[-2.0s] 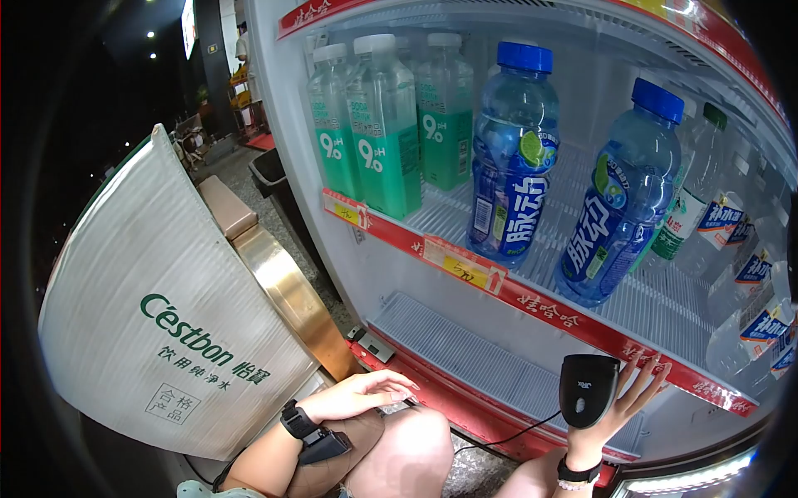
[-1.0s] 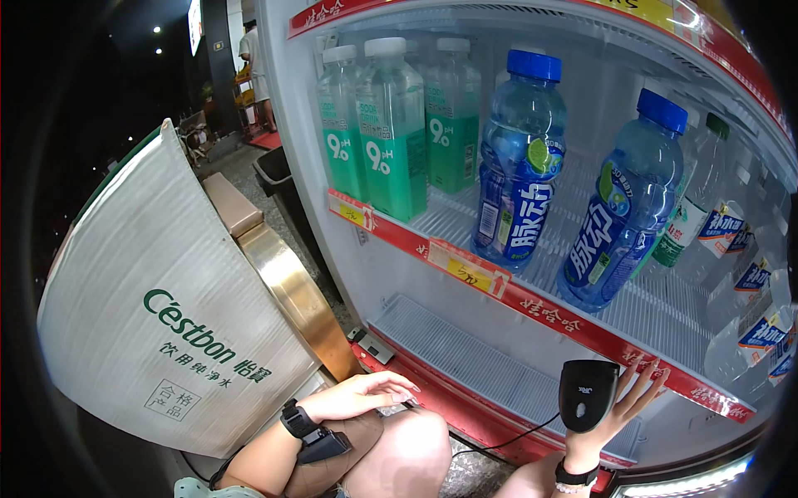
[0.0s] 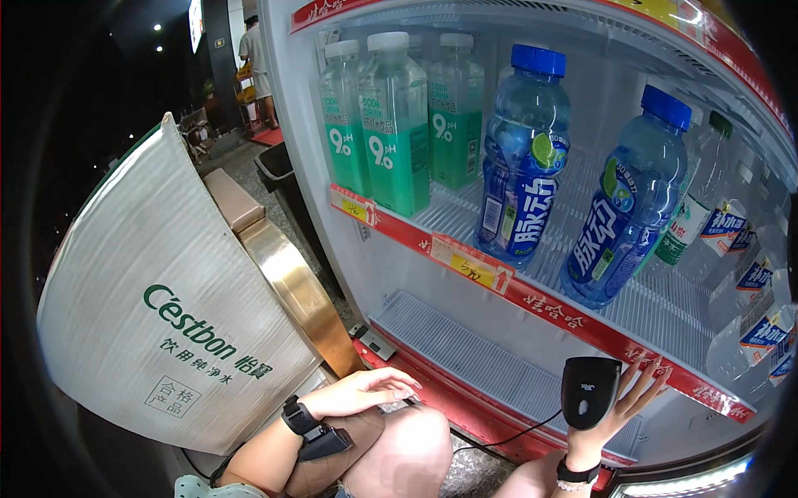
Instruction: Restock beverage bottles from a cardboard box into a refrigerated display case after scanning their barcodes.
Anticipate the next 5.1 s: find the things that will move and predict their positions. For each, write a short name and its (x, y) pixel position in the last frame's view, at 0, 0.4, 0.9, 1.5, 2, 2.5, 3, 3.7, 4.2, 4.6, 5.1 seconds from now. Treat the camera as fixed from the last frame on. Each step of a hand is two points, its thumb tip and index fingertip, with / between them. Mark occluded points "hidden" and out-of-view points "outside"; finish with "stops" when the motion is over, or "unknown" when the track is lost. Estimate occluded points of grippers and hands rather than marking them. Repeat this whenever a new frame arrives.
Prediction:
black barcode scanner: (590, 391) hidden hidden hidden (588, 392) (567, 443) outside hidden hidden hidden hidden

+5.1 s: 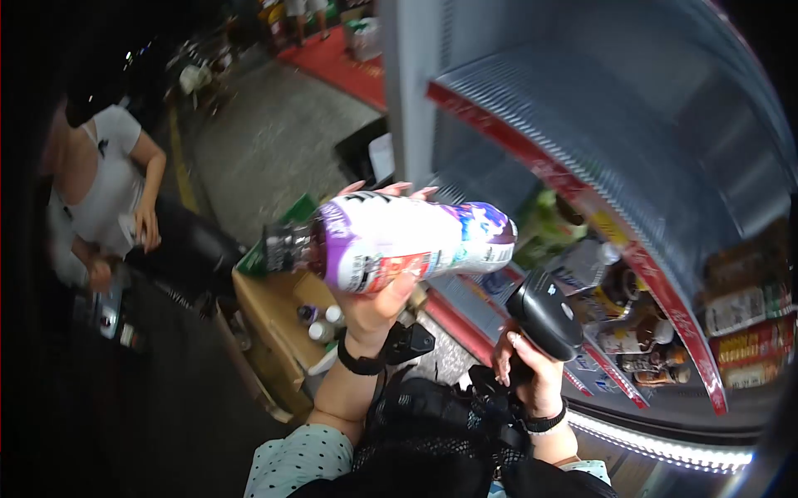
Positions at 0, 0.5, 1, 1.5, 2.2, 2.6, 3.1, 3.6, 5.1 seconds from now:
black barcode scanner: (544, 317) (451, 305) (469, 312) (531, 353) (681, 438) (666, 434) (685, 414) (564, 373) (444, 312)
purple and white drink bottle: (399, 240) (299, 255) (315, 297) (322, 299) stops
amber kvass bottle with green cap: (743, 306) (743, 306) (743, 306) (743, 306) (743, 306) (757, 281) (659, 334) (380, 310) (341, 283)
left hand: (411, 275)/(357, 179) (305, 247)/(291, 237) (327, 294)/(323, 284) (329, 304)/(326, 285) (731, 369)/(762, 299) (762, 327)/(751, 292) (683, 374)/(665, 314) (426, 323)/(404, 294) (339, 300)/(340, 276)
right hand: (513, 336)/(504, 329) (430, 315)/(430, 312) (447, 321)/(447, 320) (510, 354)/(508, 357) (662, 447)/(665, 426) (636, 456)/(648, 420) (675, 452)/(653, 414) (565, 409)/(536, 383) (440, 330)/(436, 330)

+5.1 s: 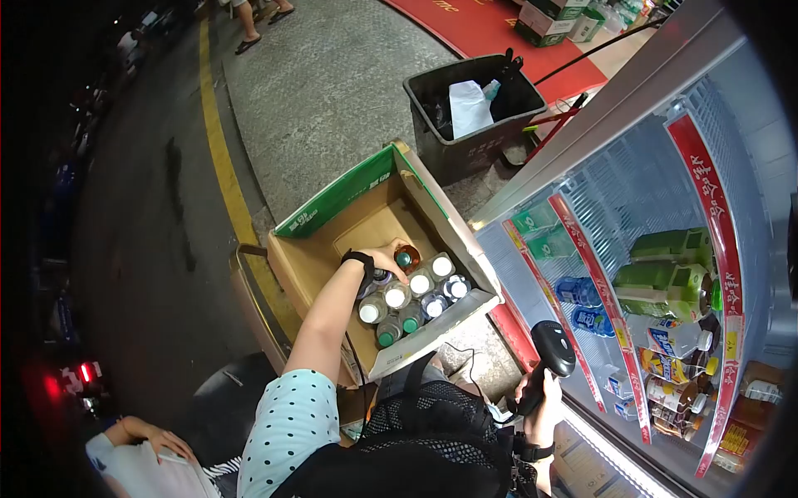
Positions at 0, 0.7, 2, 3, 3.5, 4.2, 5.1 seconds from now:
black barcode scanner: (551, 350) (636, 421) (700, 466) (581, 350) (602, 362) (643, 418) outside
amber kvass bottle with green cap: (761, 388) (761, 388) hidden (404, 208) (421, 228) hidden hidden
left hand: (405, 284)/(405, 249) (592, 417)/(619, 381) unknown
right hand: (546, 371)/(535, 363) (610, 453)/(616, 430) (668, 487)/(684, 456) (555, 380)/(556, 367) (578, 380)/(580, 375) (620, 434)/(614, 437) outside

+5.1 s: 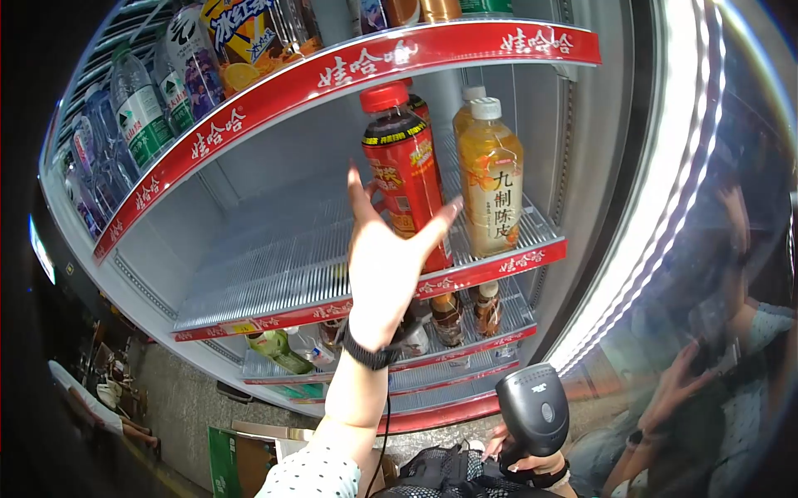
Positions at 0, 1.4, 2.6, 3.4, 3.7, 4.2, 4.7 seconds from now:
black barcode scanner: (532, 410) (257, 415) (278, 416) (289, 404) (349, 389) (482, 384) (535, 393)
red drink bottle with red cap: (407, 178) (194, 439) (261, 475) hidden hidden hidden hidden
red drink bottle with red cap: (420, 115) (420, 115) (420, 115) (420, 115) (420, 115) (420, 115) (418, 164)
left hand: (451, 212)/(350, 172) (190, 431)/(185, 425) (258, 472)/(264, 475) (269, 490)/(266, 492) (227, 456)/(220, 462) (301, 315)/(282, 251) (439, 138)/(413, 110)
right hand: (508, 469)/(496, 426) (262, 436)/(270, 436) (280, 439)/(288, 440) (298, 430)/(301, 432) (357, 432)/(356, 427) (491, 437)/(467, 406) (533, 445)/(518, 404)

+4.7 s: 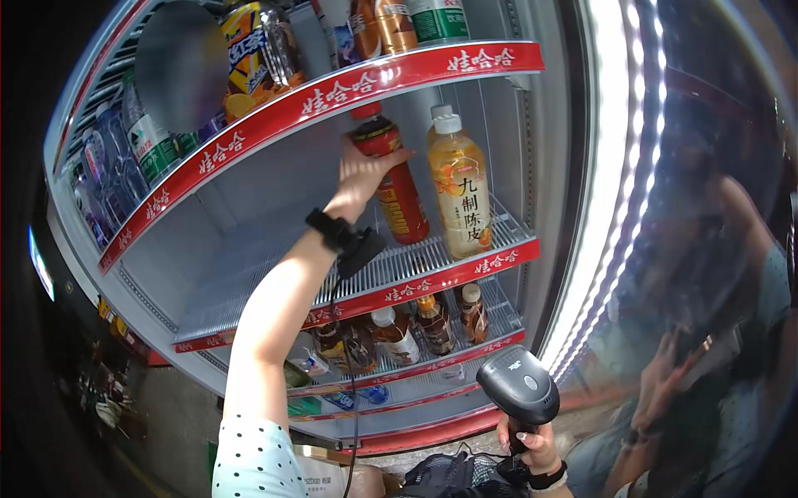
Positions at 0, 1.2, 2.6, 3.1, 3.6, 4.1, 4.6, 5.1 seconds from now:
black barcode scanner: (517, 386) (274, 445) (278, 412) (326, 415) (397, 411) (492, 392) (541, 398) (494, 388)
red drink bottle with red cap: (391, 177) (182, 461) (265, 497) hidden hidden hidden hidden hidden
yellow drink bottle with white cap: (460, 189) (460, 189) (460, 189) (460, 189) (460, 189) (460, 189) (452, 181) (309, 323)
left hand: (411, 154)/(388, 131) (177, 451)/(147, 438) (266, 494)/(260, 489) unknown
right hand: (519, 437)/(503, 399) (286, 477)/(283, 463) (278, 438)/(283, 446) unknown

